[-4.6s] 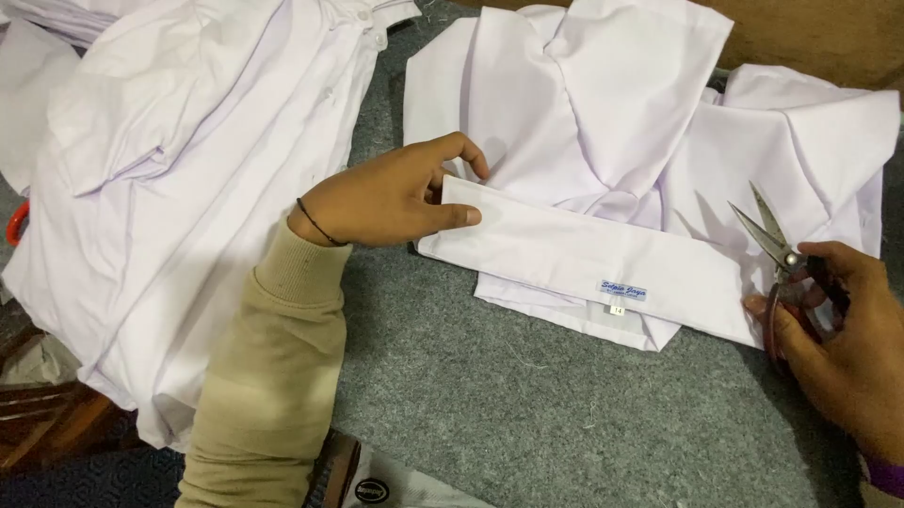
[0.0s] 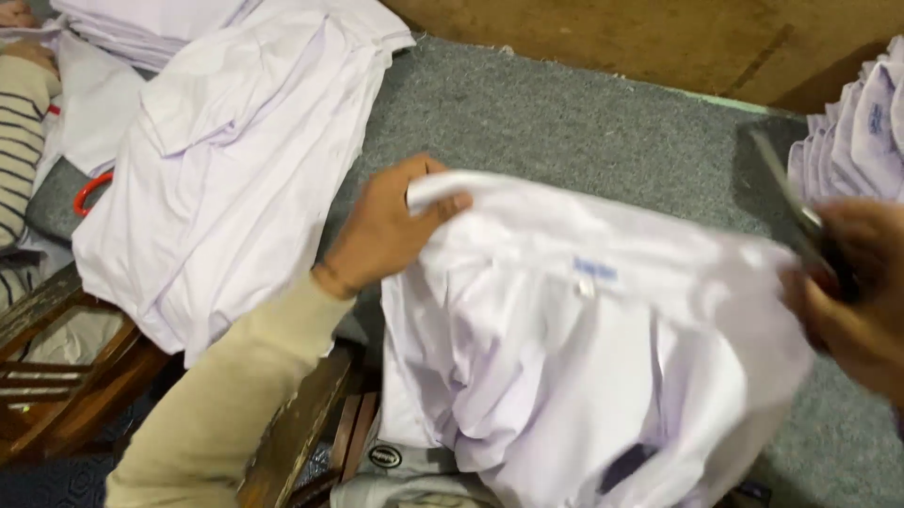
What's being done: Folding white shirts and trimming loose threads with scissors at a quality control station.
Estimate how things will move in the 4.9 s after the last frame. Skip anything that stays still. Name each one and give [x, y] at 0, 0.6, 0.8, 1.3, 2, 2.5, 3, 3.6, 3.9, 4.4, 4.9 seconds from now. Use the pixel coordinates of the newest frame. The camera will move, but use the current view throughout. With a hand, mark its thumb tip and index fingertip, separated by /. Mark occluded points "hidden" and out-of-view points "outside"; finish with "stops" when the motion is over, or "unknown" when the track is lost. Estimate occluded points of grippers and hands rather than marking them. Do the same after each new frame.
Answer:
white collared shirt with blue label: [593, 353] [555, 257] [551, 252] [552, 269] [552, 269] [552, 269] [545, 281] [552, 254] [552, 247] [557, 263] [558, 266]
scissors with dark red handles: [812, 233] [676, 93] [633, 121] [616, 142] [617, 143] [739, 88] [644, 132] [616, 159] [603, 181] [593, 192] [592, 190]
left hand: [469, 201]/[452, 201] [480, 99]/[467, 56] [504, 119]/[505, 85] [528, 149]/[518, 90] [500, 79]/[522, 73] [583, 180]/[585, 137] [444, 113]/[441, 111] [451, 120]/[450, 112] [497, 128]/[500, 120] [519, 162]/[526, 156] [518, 175]/[525, 168]
right hand: [770, 247]/[796, 192] [679, 126]/[697, 82] [635, 151]/[643, 103] [621, 171]/[628, 133] [618, 167]/[626, 130] [717, 114]/[745, 81] [639, 161]/[653, 123] [622, 187]/[627, 148] [610, 202]/[617, 163] [597, 210]/[602, 173] [597, 204]/[600, 172]

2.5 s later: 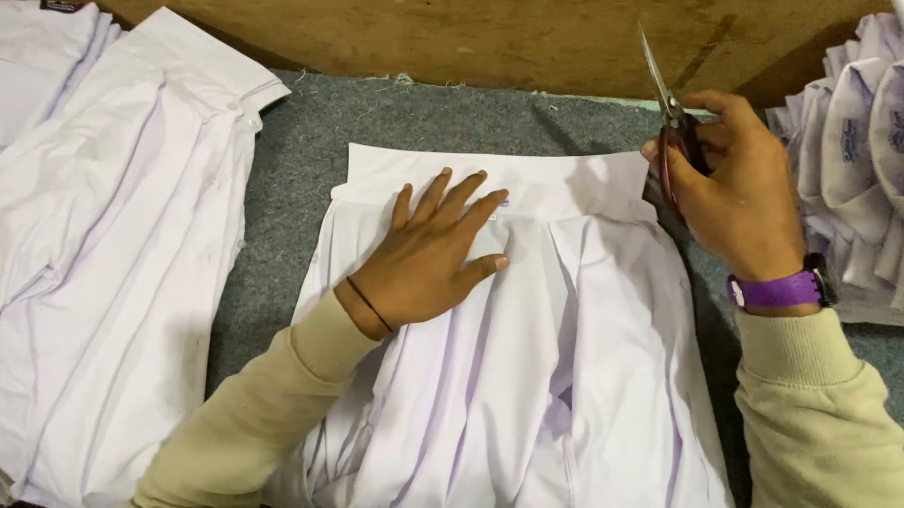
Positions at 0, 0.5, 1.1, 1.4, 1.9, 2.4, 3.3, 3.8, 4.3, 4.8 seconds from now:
white collared shirt with blue label: [501, 339] [495, 339] [499, 314] [492, 322] [504, 336] [508, 336] [509, 337] [506, 326] stops
scissors with dark red handles: [672, 116] [566, 182] [543, 207] [530, 243] [518, 259] [516, 260] [511, 258] [516, 243] [524, 226] [523, 223]
left hand: [500, 257]/[498, 194] [328, 186]/[329, 178] [337, 195]/[334, 185] [374, 223]/[381, 206] [412, 258]/[424, 243] [417, 269]/[427, 253] [417, 269]/[429, 256] [367, 212]/[376, 187] [345, 206]/[335, 166] [434, 290]/[438, 229]
right hand: [650, 150]/[679, 106] [566, 217]/[575, 171] [555, 240]/[553, 193] [542, 264]/[541, 222] [528, 276]/[524, 240] [526, 273]/[520, 241] [521, 267]/[516, 241] [532, 261]/[525, 227] [540, 257]/[534, 212] [539, 255]/[535, 210]

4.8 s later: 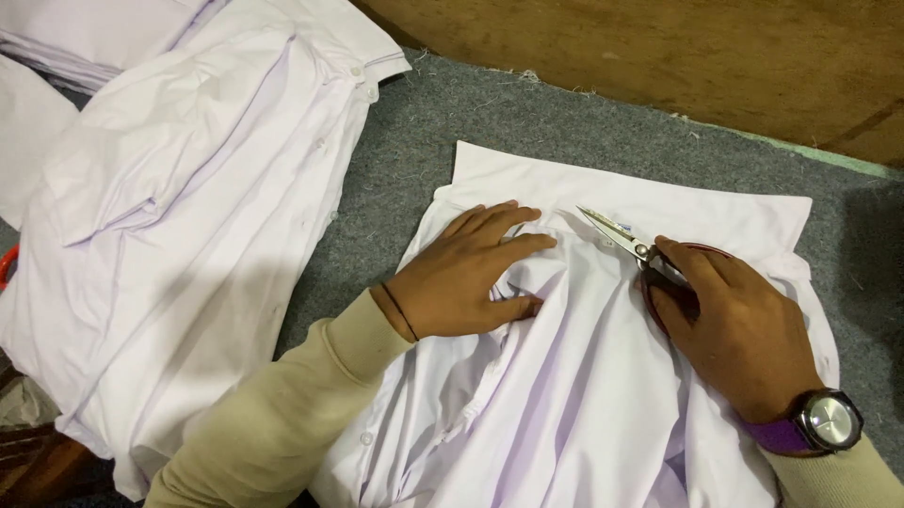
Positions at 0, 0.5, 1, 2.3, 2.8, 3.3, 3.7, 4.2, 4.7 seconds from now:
scissors with dark red handles: [644, 253] [663, 254] [701, 232] [776, 230] [778, 230] [781, 229] [778, 230] [746, 243] [679, 284]
left hand: [535, 306]/[551, 241] [561, 216]/[551, 203] [624, 241]/[632, 215] [603, 230]/[621, 230] [590, 228]/[631, 205] [589, 233]/[600, 236] [589, 230]/[617, 218] [586, 235]/[598, 224] [592, 227]/[605, 223]
right hand: [656, 292]/[662, 242] [669, 291]/[680, 245] [700, 270]/[718, 226] [755, 258]/[786, 222] [754, 260]/[786, 223] [755, 258]/[787, 225] [751, 259]/[784, 224] [721, 269]/[757, 224] [678, 326]/[698, 304]

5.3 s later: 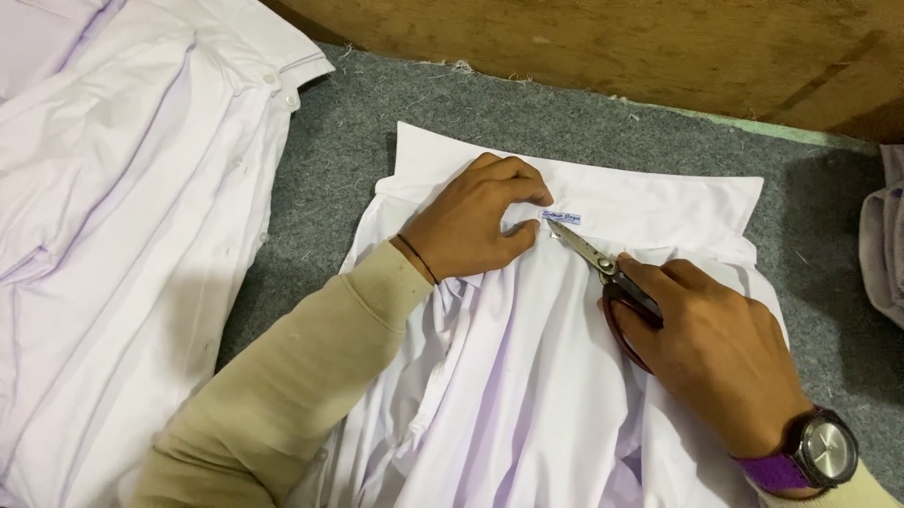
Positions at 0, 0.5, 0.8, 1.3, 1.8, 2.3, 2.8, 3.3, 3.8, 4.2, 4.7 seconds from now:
scissors with dark red handles: [609, 268] [608, 265] [607, 268] [605, 263] [605, 260] [604, 261] [611, 267] [624, 280] [626, 286] [638, 295] [635, 280]
left hand: [532, 225]/[549, 206] [537, 218]/[545, 215] [537, 213]/[537, 213] [535, 216]/[543, 213] [532, 226]/[555, 209] [533, 226]/[556, 209] [539, 225]/[558, 213] [542, 228]/[555, 213] [537, 235]/[558, 243] [537, 229]/[567, 226] [534, 229]/[550, 226]
right hand: [610, 309]/[617, 270] [607, 307]/[617, 265] [609, 310]/[621, 265] [603, 302]/[618, 261] [609, 300]/[616, 253] [607, 296]/[616, 254] [610, 307]/[623, 261] [615, 320]/[648, 297] [614, 323]/[653, 308] [633, 339]/[671, 322] [632, 323]/[661, 304]

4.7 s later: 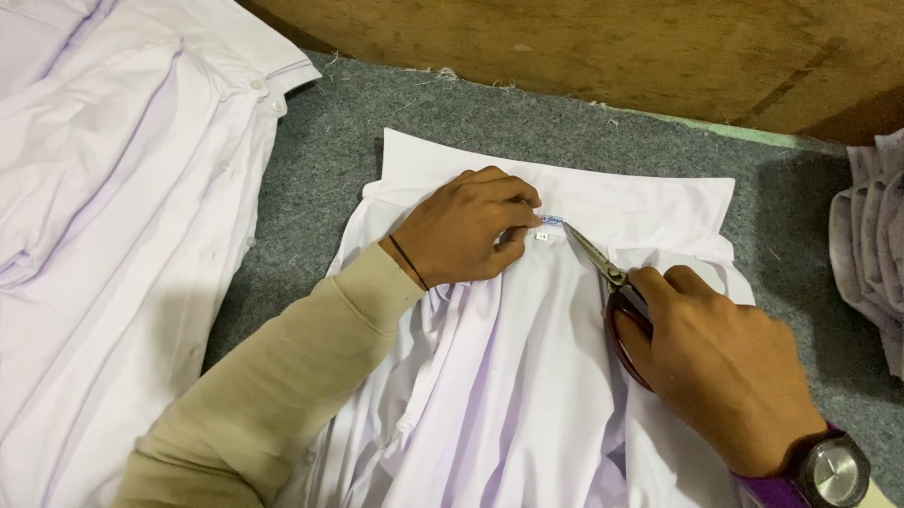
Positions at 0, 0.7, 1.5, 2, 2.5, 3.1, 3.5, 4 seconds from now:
scissors with dark red handles: [617, 279] [597, 269] [604, 254] [614, 258] [617, 266] [612, 256] [613, 258] [614, 263]
left hand: [520, 231]/[535, 228] [524, 217]/[531, 208] [472, 237]/[508, 246] unknown
right hand: [616, 321]/[643, 302] [596, 308]/[610, 267] [605, 295]/[615, 252] [617, 296]/[630, 258] [616, 295]/[634, 266] stops

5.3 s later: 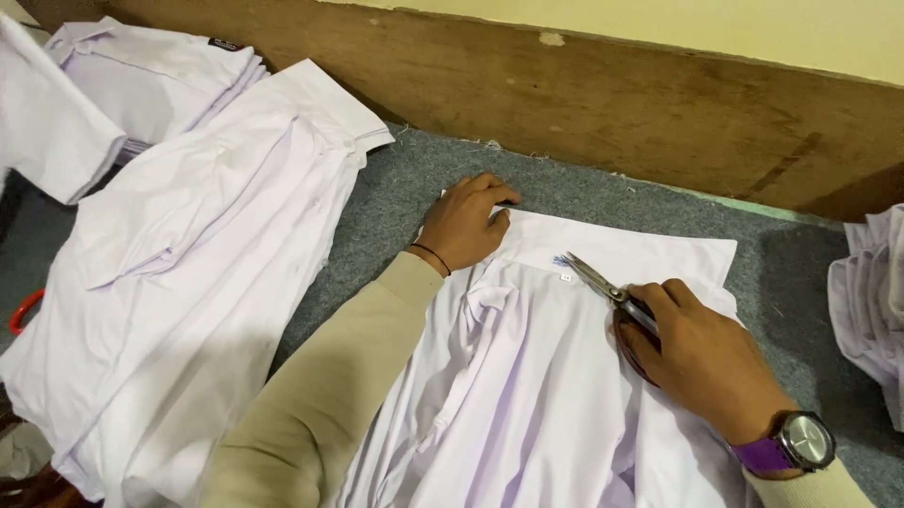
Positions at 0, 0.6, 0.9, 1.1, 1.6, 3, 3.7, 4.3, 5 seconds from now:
left hand: [504, 212]/[519, 197] [506, 207]/[514, 208] [503, 203]/[512, 207] [498, 199]/[506, 202] [500, 188]/[495, 201] [473, 204]/[503, 189] [472, 206]/[495, 164] [478, 200]/[490, 150] [488, 190]/[490, 172]

